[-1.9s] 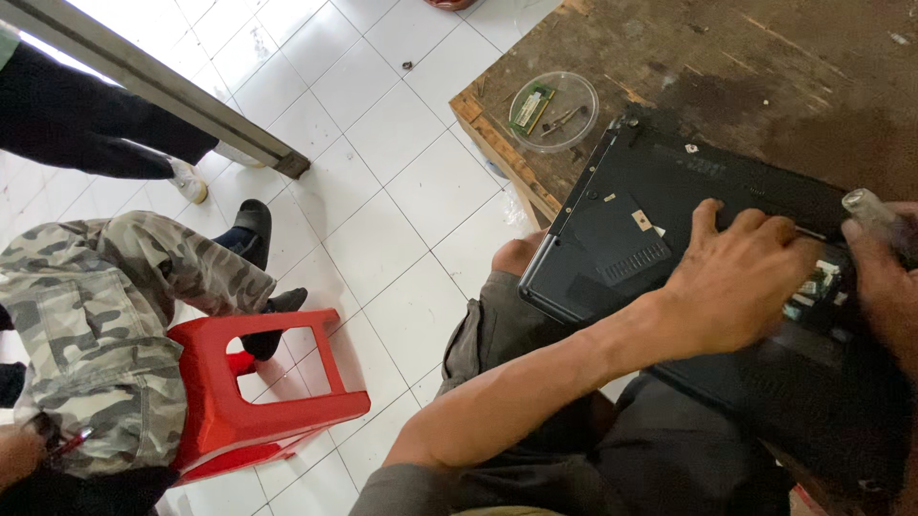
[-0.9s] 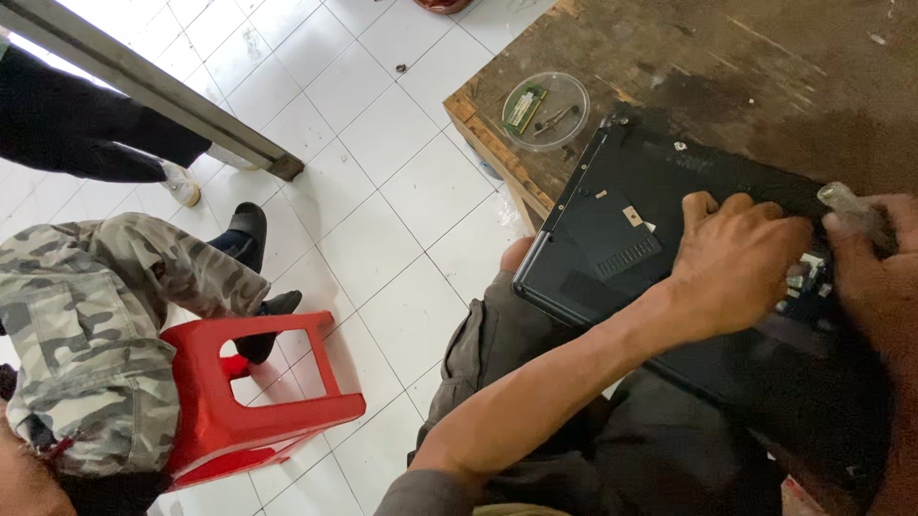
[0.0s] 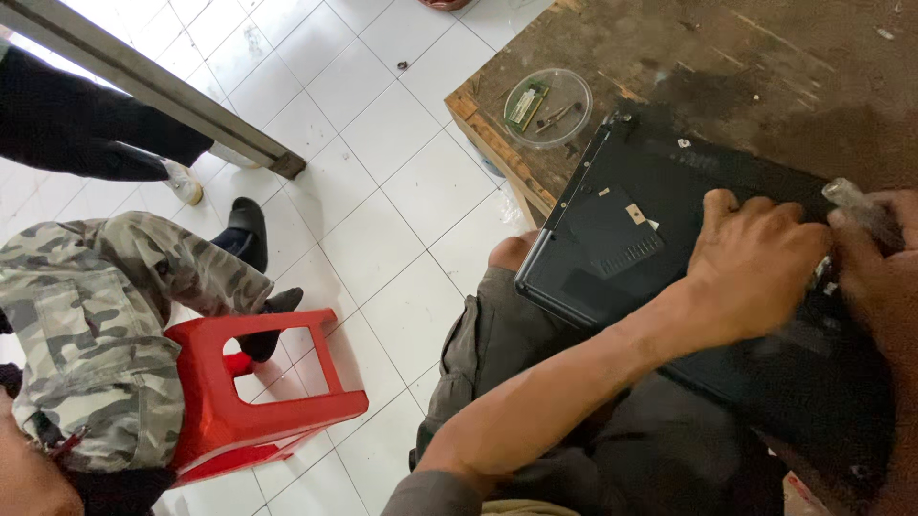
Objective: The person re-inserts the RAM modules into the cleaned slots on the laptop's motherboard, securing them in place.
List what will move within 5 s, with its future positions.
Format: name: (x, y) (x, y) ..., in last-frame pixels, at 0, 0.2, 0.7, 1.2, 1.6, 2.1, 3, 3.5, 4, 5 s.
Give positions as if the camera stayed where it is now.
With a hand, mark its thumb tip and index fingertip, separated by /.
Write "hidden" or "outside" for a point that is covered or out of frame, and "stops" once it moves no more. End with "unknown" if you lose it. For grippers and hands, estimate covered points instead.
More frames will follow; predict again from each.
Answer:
translucent gray-blue plastic hand tool: (862, 209) (863, 208) (863, 213) (872, 218) (874, 245) (802, 250) (803, 234) (812, 246) (792, 252) (796, 264)
left hand: (792, 262)/(794, 268) (812, 258)/(794, 271) (829, 267)/(824, 255) (801, 263)/(797, 263) (750, 258)/(791, 249) (734, 246)/(784, 227) (726, 250)/(729, 249) (736, 250)/(725, 242) (742, 242)/(721, 241) (739, 252)/(747, 249)
right hand: (842, 214)/(851, 210) (841, 216)/(853, 215) (840, 214)/(847, 213) (847, 229)/(852, 228) (849, 258)/(868, 242) (791, 269)/(817, 264) (801, 257)/(811, 262) (806, 260)/(796, 240) (811, 265)/(788, 224) (846, 267)/(854, 272)

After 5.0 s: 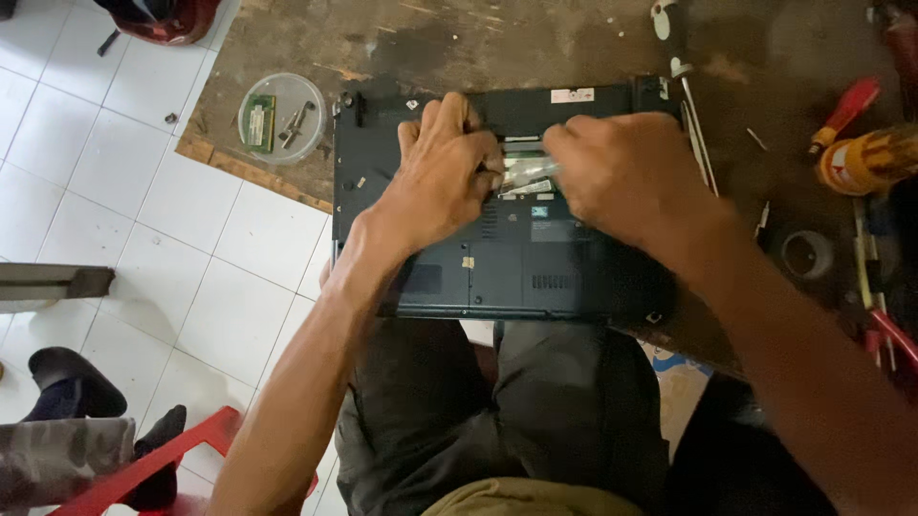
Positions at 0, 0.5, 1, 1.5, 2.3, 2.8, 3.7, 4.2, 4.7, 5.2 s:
green RAM module with white label: (525, 182) (531, 177) (529, 176) (532, 178) (520, 176) (523, 171) (520, 166) (519, 170) (533, 163) (544, 150)
translucent gray-blue plastic hand tool: (535, 172) (608, 136) (601, 140) (560, 152) (543, 162) (547, 149) (534, 143) (531, 144) (561, 116) (576, 105)
left hand: (495, 180)/(498, 176) (515, 177)/(502, 176) (514, 170)/(499, 168) (517, 157)/(508, 161) (499, 184)/(493, 168) (493, 161)/(493, 168) (504, 155)/(482, 164) (493, 156)/(480, 158) (489, 136)/(493, 134) (455, 179)/(459, 121)
right hand: (568, 158)/(574, 160) (580, 149)/(602, 156) (577, 147)/(595, 152) (550, 166)/(562, 149) (545, 183)/(564, 161) (543, 173)/(569, 162) (535, 167)/(545, 150) (525, 165)/(555, 155) (540, 141)/(550, 102) (556, 134)/(557, 130)

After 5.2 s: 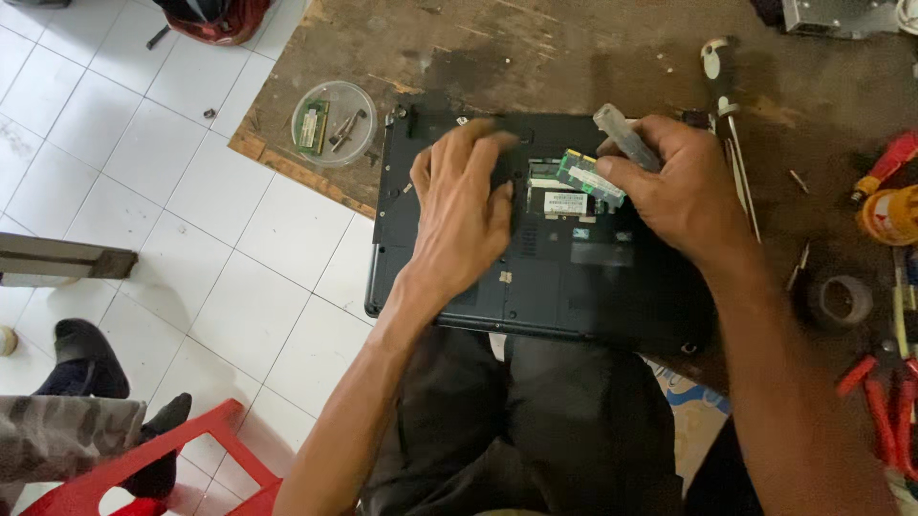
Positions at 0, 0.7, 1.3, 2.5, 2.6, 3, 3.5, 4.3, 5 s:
green RAM module with white label: (591, 178) (593, 165) (571, 191) (574, 186) (572, 188) (572, 189) (574, 191) (574, 195) (582, 191)
translucent gray-blue plastic hand tool: (627, 138) (639, 131) (618, 163) (695, 155) (691, 158) (690, 160) (691, 162) (641, 177) (639, 190)
left hand: (503, 198)/(514, 143) (528, 203)/(525, 130) (556, 228)/(569, 199) (541, 207)/(557, 192) (536, 203)/(557, 190) (533, 207)/(555, 190) (537, 208)/(558, 194) (534, 198)/(546, 200) (503, 188)/(517, 160)
right hand: (605, 163)/(605, 159) (617, 161)/(611, 154) (593, 190)/(586, 178) (664, 169)/(665, 169) (663, 170)/(664, 170) (662, 171)/(663, 169) (664, 174)/(668, 168) (617, 183)/(628, 169) (612, 200)/(630, 198)

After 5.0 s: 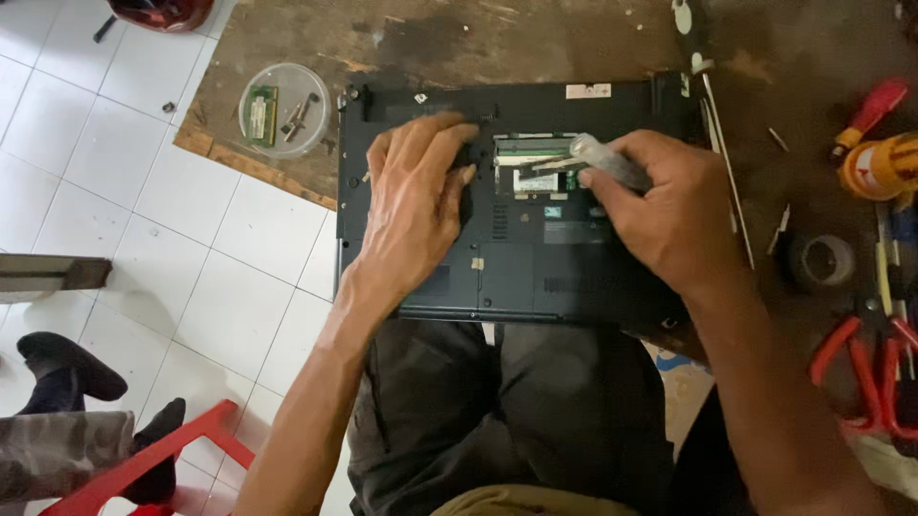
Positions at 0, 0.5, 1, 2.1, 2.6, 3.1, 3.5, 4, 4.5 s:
green RAM module with white label: (551, 166) (539, 173) (541, 177) (534, 173) stops
translucent gray-blue plastic hand tool: (610, 162) (569, 190) (567, 198) (561, 181) (566, 184) (566, 189) (570, 190) (567, 186) (556, 185)
left hand: (466, 170)/(478, 138) (505, 224)/(499, 193) (490, 226)/(482, 190) (500, 232)/(499, 200) (500, 241)/(506, 207) (509, 229)/(502, 194) (512, 229)/(505, 205) (515, 232)/(512, 202) (522, 230)/(516, 190)
right hand: (583, 174)/(601, 171) (576, 195)/(562, 181) (577, 194)/(564, 184) (559, 201)/(553, 172) (564, 194)/(571, 185) (579, 194)/(567, 185) (578, 191)/(574, 182) (569, 189)/(561, 172) (567, 202)/(559, 172)

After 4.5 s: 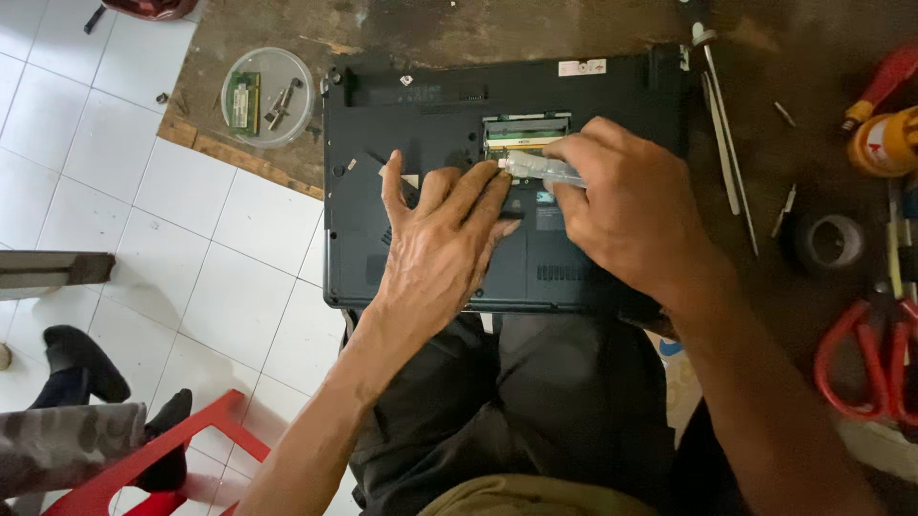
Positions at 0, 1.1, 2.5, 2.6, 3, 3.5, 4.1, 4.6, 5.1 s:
green RAM module with white label: (522, 161) (525, 155) (560, 136) (560, 141) (582, 126) (529, 146) (526, 155) stops
translucent gray-blue plastic hand tool: (546, 169) (564, 163) (617, 137) (618, 142) (650, 140) (559, 159) (539, 180) (511, 217) (505, 233)
left hand: (511, 217)/(504, 175) (510, 233)/(506, 187) (495, 308)/(511, 249) (496, 304)/(511, 252) (475, 296)/(477, 242) (482, 199)/(459, 146) (484, 184)/(485, 142) (486, 196)/(488, 160) (485, 190)/(492, 165)
right hand: (558, 186)/(549, 154) (573, 173)/(565, 151) (597, 147)/(614, 151) (596, 150)/(614, 155) (624, 141)/(638, 164) (569, 153)/(567, 155) (564, 177)/(558, 174) (545, 224)/(539, 176) (534, 244)/(540, 185)

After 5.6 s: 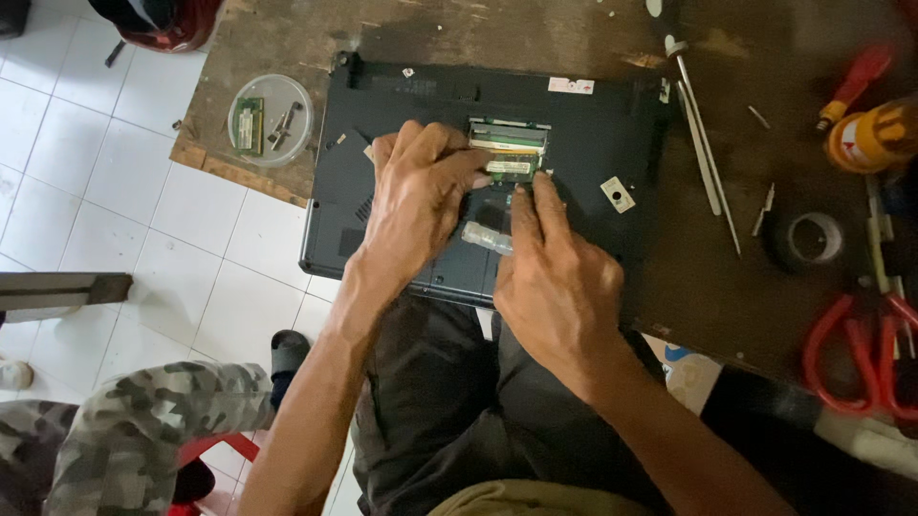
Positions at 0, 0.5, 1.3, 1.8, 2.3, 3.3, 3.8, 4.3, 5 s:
translucent gray-blue plastic hand tool: (489, 239) (515, 260) (516, 261) (514, 260) (515, 261) (540, 171) (541, 165) (545, 167) (581, 148)
left hand: (487, 171)/(493, 162) (481, 162)/(494, 161) (489, 153)/(493, 157) (492, 162)/(500, 166) (484, 163)/(497, 161) (470, 164)/(458, 176) (476, 163)/(473, 152) stops
right hand: (519, 245)/(520, 198) (539, 255)/(534, 222) (540, 248)/(532, 223) (533, 246)/(533, 224) (534, 248)/(534, 224) (543, 175)/(542, 164) (538, 173)/(545, 162) (537, 174)/(544, 156) (554, 152)/(564, 145)

